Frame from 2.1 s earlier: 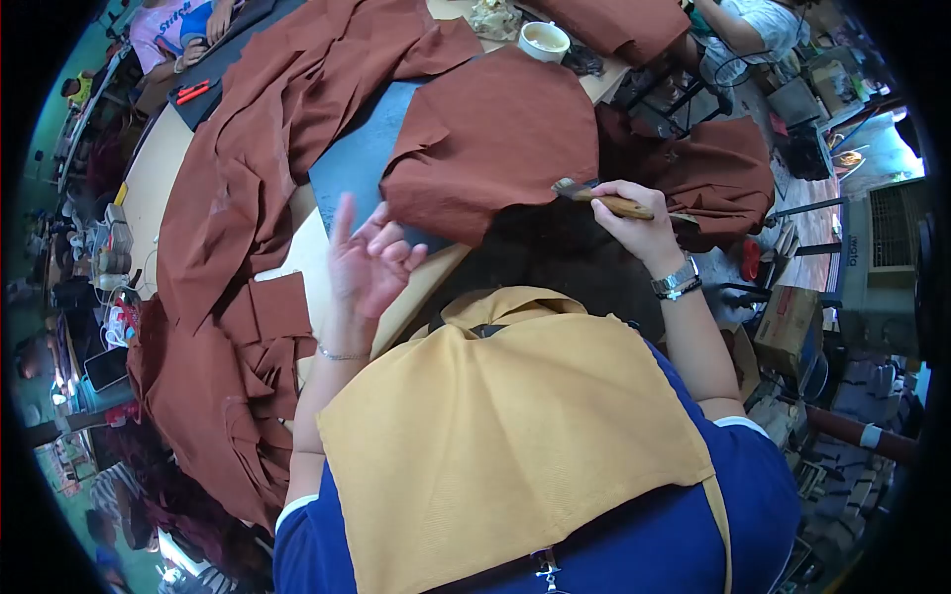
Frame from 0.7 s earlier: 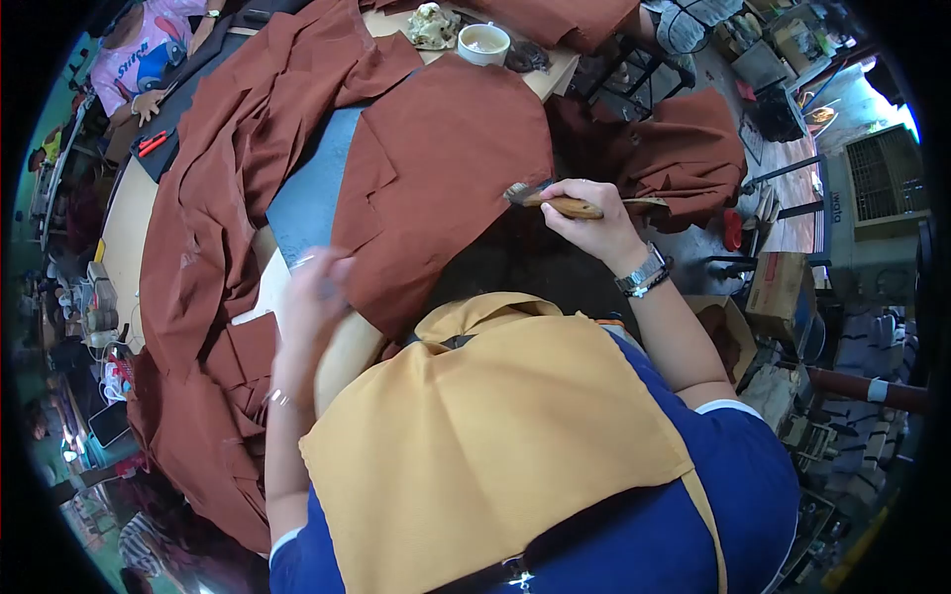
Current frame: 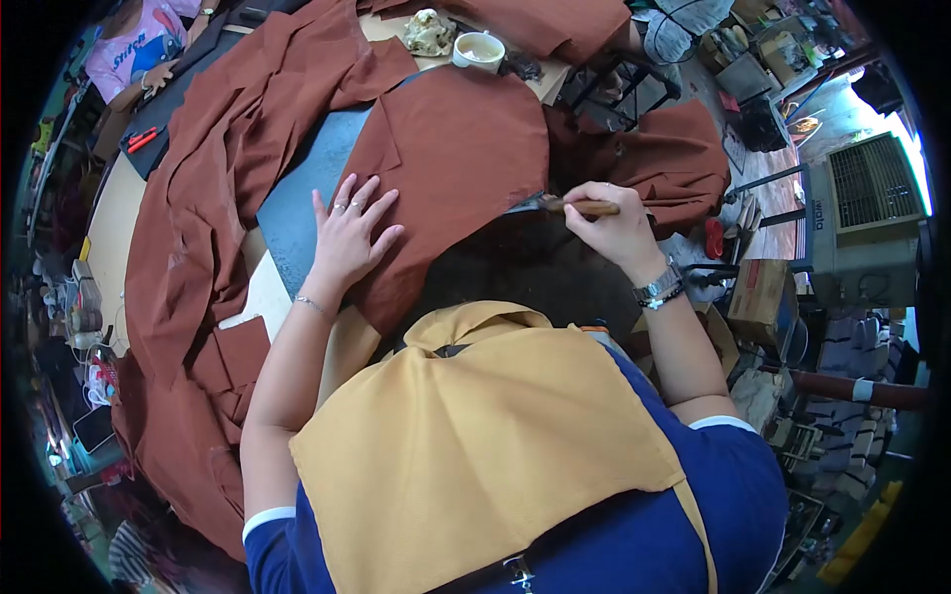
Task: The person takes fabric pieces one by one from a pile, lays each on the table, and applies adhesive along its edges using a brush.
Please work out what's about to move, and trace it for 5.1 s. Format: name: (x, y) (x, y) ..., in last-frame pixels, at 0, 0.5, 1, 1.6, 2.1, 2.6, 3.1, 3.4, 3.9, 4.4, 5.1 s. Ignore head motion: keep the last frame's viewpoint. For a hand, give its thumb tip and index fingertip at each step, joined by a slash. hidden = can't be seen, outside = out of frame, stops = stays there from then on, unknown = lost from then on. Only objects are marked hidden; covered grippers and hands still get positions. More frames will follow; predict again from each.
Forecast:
wooden-handled glue brush: (572, 205) (517, 230) (497, 235) (492, 242) (454, 260) (611, 188) (657, 183) (645, 178) (582, 148) (480, 162) (570, 123)
rust-brown fabric piece: (446, 175) hidden hidden (423, 175) (424, 168) (437, 132) outside (295, 39) (259, 84) stops
rust-brown fabric piece: hidden hidden hidden hidden hidden hidden hidden hidden (185, 497) (186, 505) (242, 346)
right hand: (559, 213)/(557, 201) (518, 234)/(517, 226) (488, 247)/(486, 235) (478, 252)/(475, 241) (461, 268)/(451, 255) (606, 190)/(603, 179) (658, 185)/(655, 177) (645, 179)/(642, 171) (587, 147)/(578, 138) (483, 165)/(472, 154) (550, 123)/(541, 113)

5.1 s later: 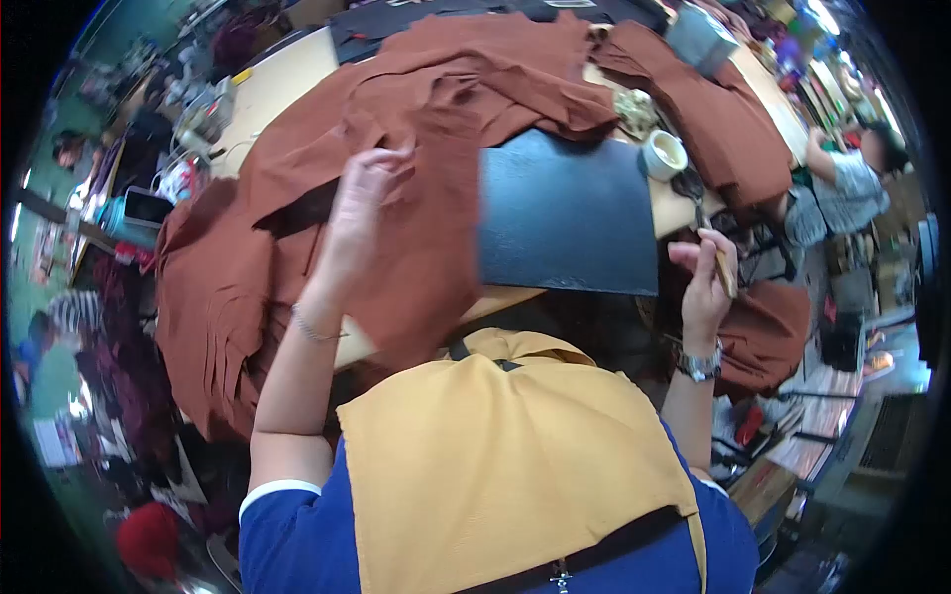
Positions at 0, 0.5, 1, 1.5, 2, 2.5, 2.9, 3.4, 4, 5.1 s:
wooden-handled glue brush: (713, 249) (648, 209) (773, 275) (704, 154) (705, 162) (709, 308) (690, 331) (673, 301) (672, 307) (617, 309)
rust-brown fabric piece: (416, 238) (530, 204) (650, 236) (609, 232) (571, 229) (575, 230) (577, 231) (580, 233) (587, 233) (575, 226)
left hand: (377, 181)/(392, 161) (473, 255)/(461, 209) (564, 272)/(565, 219) unknown
right hand: (701, 241)/(697, 230) (622, 215)/(641, 207) (747, 269)/(759, 266) (693, 152)/(700, 154) (700, 160)/(704, 159) (704, 304)/(707, 299) (687, 326)/(692, 323) (674, 306)/(676, 298) (665, 311)/(669, 303) (613, 315)/(619, 306)

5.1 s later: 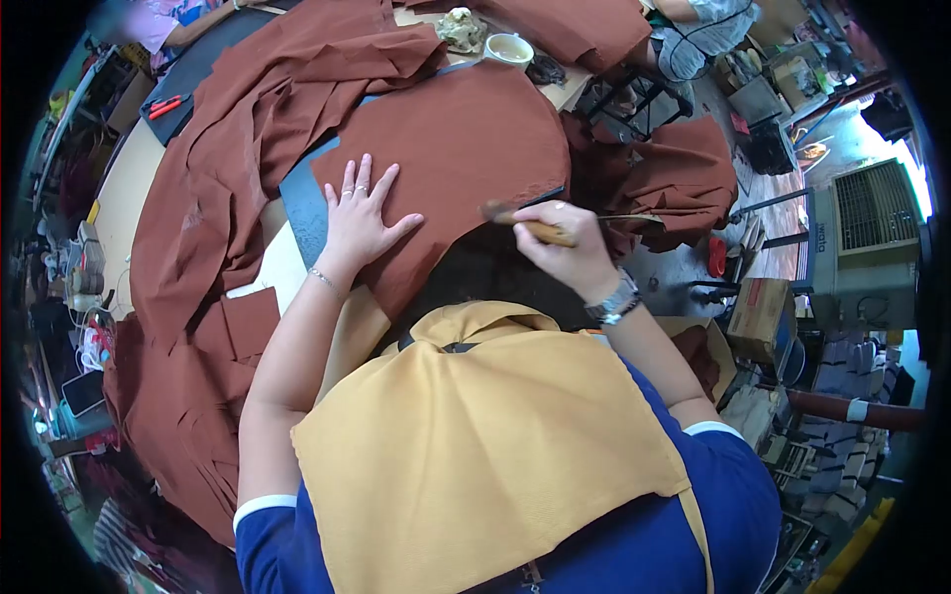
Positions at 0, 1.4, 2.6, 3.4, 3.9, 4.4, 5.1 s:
wooden-handled glue brush: (529, 224) (457, 250) (616, 201) (652, 184) (577, 132) (537, 116) (581, 120)
rust-brown fabric piece: (446, 166) (447, 170) (474, 144) (281, 62) (318, 66) stops
rust-brown fabric piece: hidden hidden hidden hidden (163, 461) (164, 466) (144, 425)
left hand: (416, 220)/(391, 167) (425, 202)/(420, 145) (410, 100)/(409, 105) (283, 109)/(281, 123) (224, 314)/(204, 304) (187, 395)/(186, 395) (156, 320)/(158, 282)
right hand: (529, 232)/(529, 220) (466, 260)/(459, 247) (615, 205)/(611, 195) (654, 186)/(651, 178) (587, 128)/(574, 119) (524, 119)/(508, 109) (566, 113)/(551, 107)

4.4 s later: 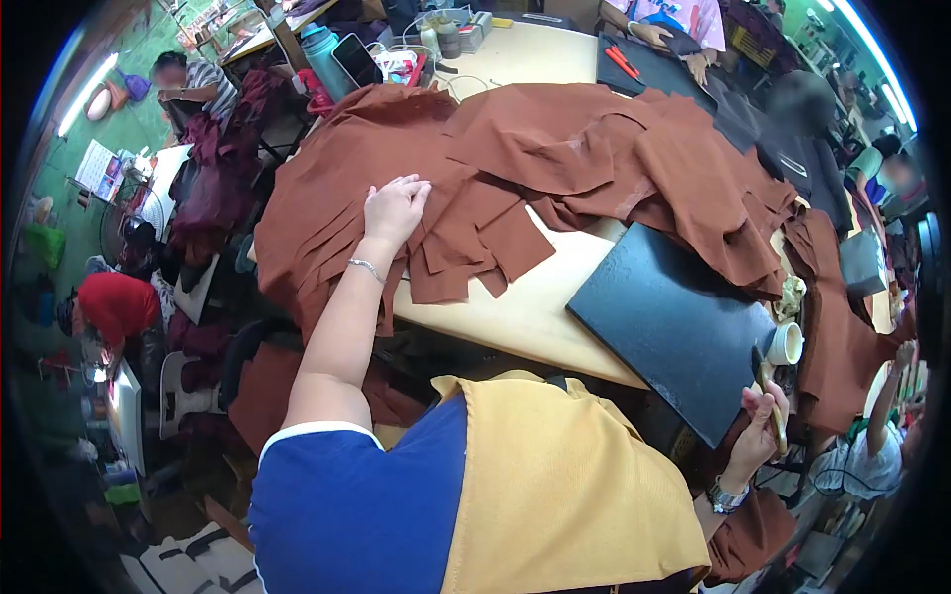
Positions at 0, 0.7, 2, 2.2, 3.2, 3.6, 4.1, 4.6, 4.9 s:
wooden-handled glue brush: (773, 404) (779, 432) (826, 422) (816, 364) (758, 470) (730, 482) (726, 460) (729, 482) (722, 475)
rust-brown fabric piece: (354, 178) (499, 192) (725, 375) (716, 368) (713, 376) (711, 380) (714, 378) (717, 377) (729, 375)
left hand: (427, 190)/(421, 187) (552, 172)/(572, 160) (672, 366)/(695, 320) (655, 358)/(679, 310) unknown
right hand: (769, 398)/(769, 382) (780, 420)/(779, 408) (826, 411)/(832, 406) (813, 364)/(816, 362) (756, 466)/(760, 462) (729, 477)/(735, 474) (724, 464)/(730, 458) (721, 476)/(728, 470) (718, 477)/(725, 472)

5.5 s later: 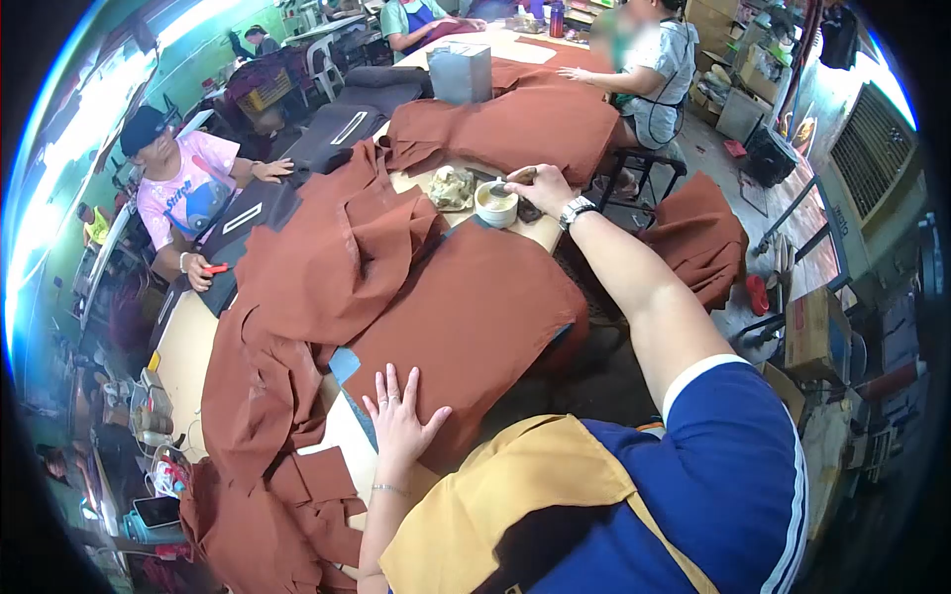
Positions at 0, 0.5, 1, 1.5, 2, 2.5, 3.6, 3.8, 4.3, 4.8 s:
wooden-handled glue brush: (516, 180) (529, 224) (596, 328) (562, 346) (569, 352) (528, 374) (524, 387) (509, 399) (627, 317) (665, 288)
rust-brown fabric piece: (464, 327) (472, 320) (473, 307) (479, 303) (486, 299) (490, 303) (496, 300) (493, 292) (515, 282) (305, 152)
left hand: (448, 412)/(412, 370) (444, 402)/(411, 360) (445, 376)/(417, 333) unknown
right hand: (506, 187)/(510, 182) (527, 228)/(529, 221) (592, 333)/(590, 320) (567, 353)/(566, 342) (560, 360)/(560, 349) (532, 378)/(531, 367) (523, 400)/(516, 389) (516, 409)/(510, 398) (629, 320)/(625, 312) (670, 289)/(663, 279)

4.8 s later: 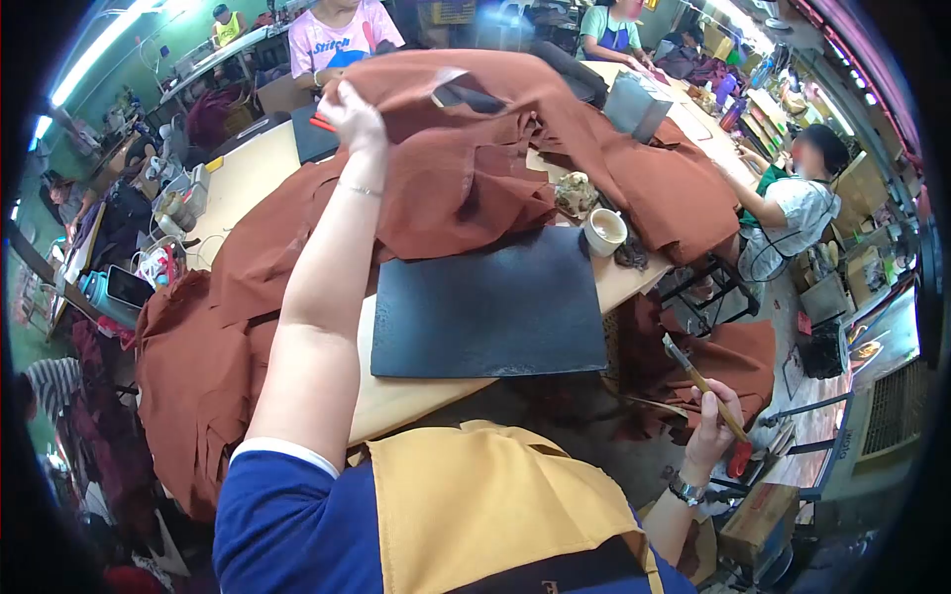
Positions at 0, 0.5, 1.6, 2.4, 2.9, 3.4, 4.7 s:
wooden-handled glue brush: (704, 389) (662, 355) (643, 313) (629, 303) (652, 234) (648, 220) hidden
rust-brown fabric piece: (468, 82) (375, 187) stops
rust-brown fabric piece: hidden (183, 388) (226, 383) (464, 329) (494, 323) (490, 325) (461, 335)
left hand: (346, 81)/(342, 82) (346, 251)/(336, 251) (286, 274)/(306, 249) (445, 350)/(444, 308) (481, 380)/(464, 330) (487, 356)/(478, 311) unknown
right hand: (708, 393)/(708, 381) (672, 359)/(667, 348) (637, 314)/(630, 304) (599, 319)/(619, 305) (651, 235)/(655, 229) (644, 218)/(644, 216) unknown

